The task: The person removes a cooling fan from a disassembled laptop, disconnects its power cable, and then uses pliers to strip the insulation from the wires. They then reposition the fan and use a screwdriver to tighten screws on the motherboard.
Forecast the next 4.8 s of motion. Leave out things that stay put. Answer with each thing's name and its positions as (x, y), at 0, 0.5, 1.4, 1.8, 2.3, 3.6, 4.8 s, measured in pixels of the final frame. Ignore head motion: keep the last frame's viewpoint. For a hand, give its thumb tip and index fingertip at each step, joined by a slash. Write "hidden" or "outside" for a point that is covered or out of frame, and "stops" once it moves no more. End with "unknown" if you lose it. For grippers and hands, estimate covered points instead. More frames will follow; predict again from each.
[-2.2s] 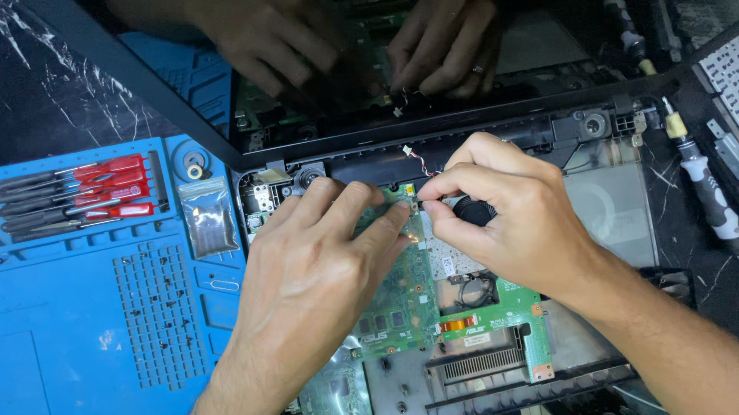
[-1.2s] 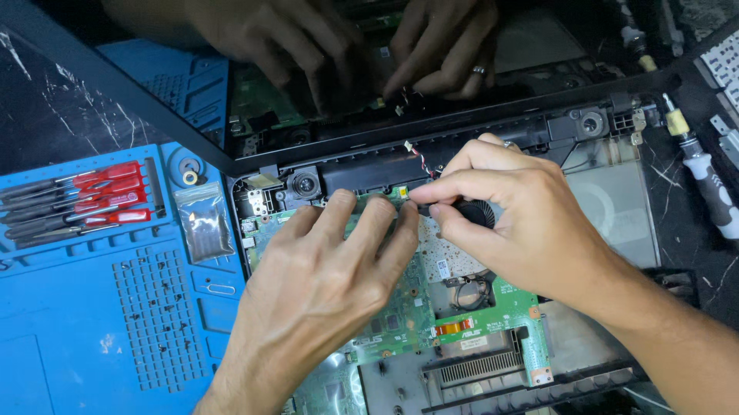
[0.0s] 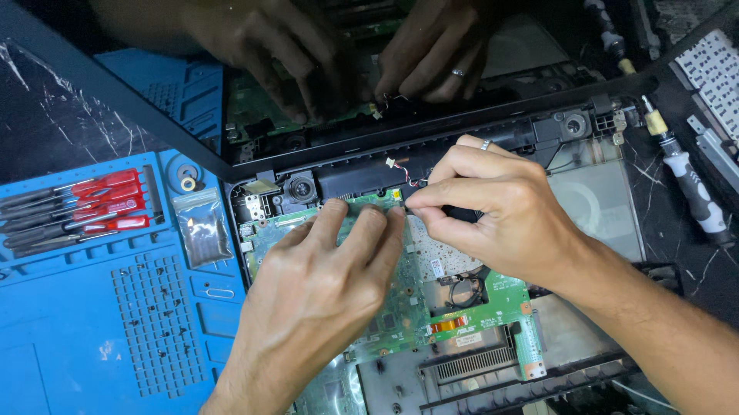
thin twisted cable with white plug: (404, 172) (404, 173) (410, 156) (409, 155) (411, 159) (411, 177) (409, 192)
left hand: (377, 233)/(391, 211) (378, 236)/(389, 210) (380, 232)/(388, 211) (378, 237)/(388, 210) (376, 243)/(390, 212) (388, 233)/(384, 216) (400, 237)/(381, 214)
right hand: (414, 196)/(408, 199) (409, 201)/(408, 205) (415, 198)/(414, 203) (415, 200)/(414, 205) (417, 198)/(414, 200) (409, 177)/(412, 166) (416, 182)/(415, 187)

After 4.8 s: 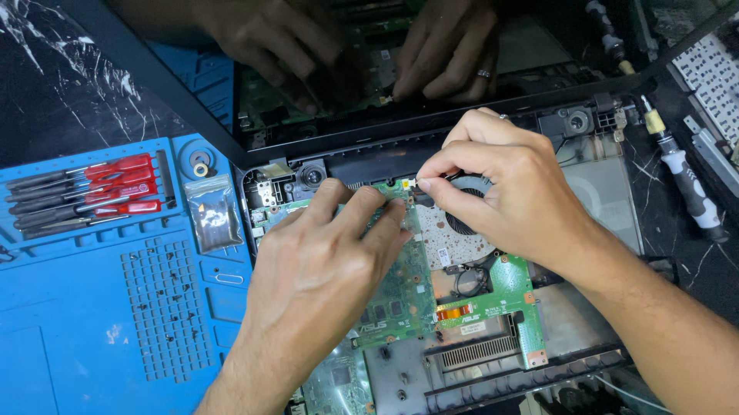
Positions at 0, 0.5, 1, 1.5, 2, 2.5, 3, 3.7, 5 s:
thin twisted cable with white plug: (417, 184) (416, 185) (415, 185) (413, 187) (437, 178) (440, 182) (434, 176) stops
left hand: (408, 228)/(390, 204) (408, 229)/(391, 204) (409, 233)/(390, 200) (411, 234)/(396, 193) (415, 228)/(412, 176) (415, 226)/(421, 182) (409, 230)/(408, 181) (427, 305)/(408, 184) (432, 342)/(426, 176)
right hand: (424, 175)/(423, 180) (420, 176)/(422, 179) (418, 175)/(422, 181) (416, 176)/(418, 182) (489, 137)/(470, 141) (462, 170)/(433, 166) (553, 108)/(528, 99) (531, 260)/(530, 235) (586, 241)/(582, 230)

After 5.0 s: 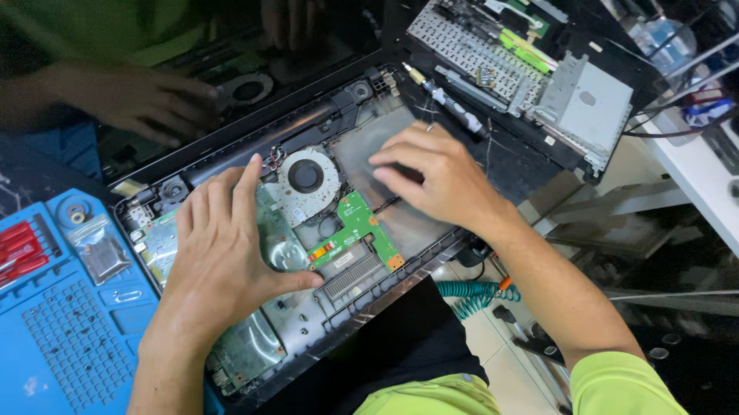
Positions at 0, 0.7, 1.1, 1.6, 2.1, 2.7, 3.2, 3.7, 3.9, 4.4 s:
small wireless card: (485, 78) (488, 77) (468, 71) (306, 227) (308, 225) (306, 223) (304, 228) stops
left hand: (323, 288)/(253, 160) (321, 290)/(258, 162) (328, 285)/(255, 164) (322, 283)/(261, 179) (300, 219)/(303, 227) (292, 213)/(298, 229) (285, 213)/(289, 221) (295, 247)/(284, 222) (305, 237)/(300, 229) (302, 228)/(310, 228)
right hand: (381, 165)/(377, 159) (487, 92)/(490, 73) (464, 86)/(469, 64) (314, 239)/(305, 207) (313, 233)/(317, 210) (320, 213)/(323, 215) (323, 226)/(331, 229) stops

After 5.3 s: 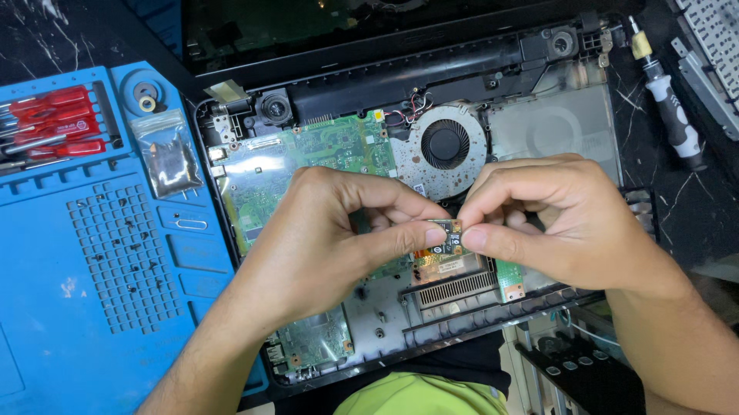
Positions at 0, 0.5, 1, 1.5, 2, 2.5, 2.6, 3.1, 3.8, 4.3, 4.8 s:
small wireless card: (446, 236) (443, 230) (436, 206) (397, 147) (284, 119) (99, 246) (123, 246) (162, 198) outside outside outside
left hand: (446, 234)/(453, 224) (444, 229)/(449, 216) (443, 223)/(442, 203) (401, 165)/(401, 129) (267, 143)/(254, 100) outside outside outside unknown
right hand: (460, 236)/(464, 235) (458, 232)/(461, 228) (452, 210)/(458, 210) (427, 156)/(423, 145) (296, 122)/(305, 118) (115, 245)/(144, 242) (130, 246)/(151, 244) (162, 195)/(179, 197) outside outside outside

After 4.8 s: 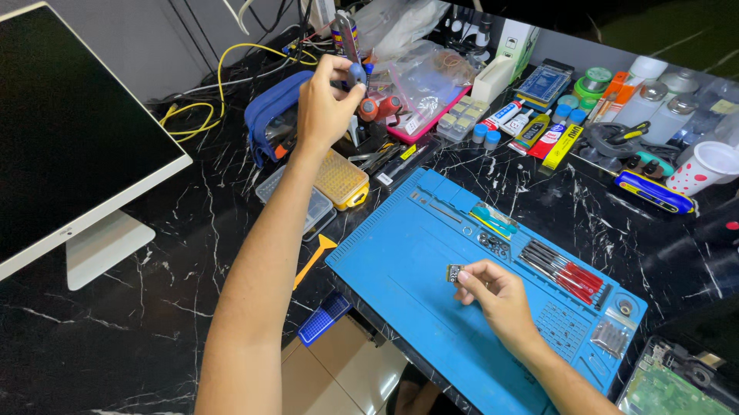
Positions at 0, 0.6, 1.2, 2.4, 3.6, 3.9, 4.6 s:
small wireless card: (455, 273) (456, 273) (456, 277) (466, 271) (564, 288) outside outside
green and gray toothbrush: hidden hidden hidden (336, 68) (582, 251) outside outside
blue-handled tool: (357, 76) (381, 79) (381, 79) (381, 79) (381, 79) hidden hidden
left hand: (361, 88)/(352, 71) (346, 72)/(359, 65) (363, 83)/(365, 91) (313, 27)/(316, 18) outside outside outside
right hand: (461, 274)/(457, 281) (462, 275)/(460, 281) (463, 277)/(461, 285) (470, 271)/(468, 277) (576, 290)/(572, 293) outside outside

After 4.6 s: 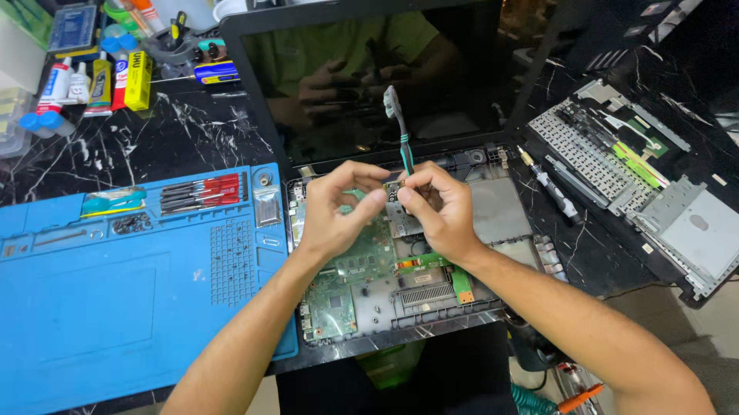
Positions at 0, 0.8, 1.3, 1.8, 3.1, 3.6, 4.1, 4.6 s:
small wireless card: (393, 191) (385, 199) (367, 222) (324, 296) (178, 331) (174, 327) (181, 332) (187, 333)
green and gray toothbrush: (405, 148) (453, 170) (428, 176) (250, 215) (196, 287) (202, 294) (199, 296) (207, 302)
left hand: (385, 190)/(384, 174) (382, 203)/(370, 204) (363, 226)/(361, 230) (321, 296)/(318, 297) (171, 330)/(173, 321) (174, 329)/(179, 324) (182, 333)/(185, 332) (185, 336)/(188, 334)
right hand: (403, 187)/(404, 194) (451, 183)/(458, 153) (427, 185)/(432, 172) (257, 222)/(255, 214) (199, 285)/(183, 294) (207, 288)/(191, 299) stops

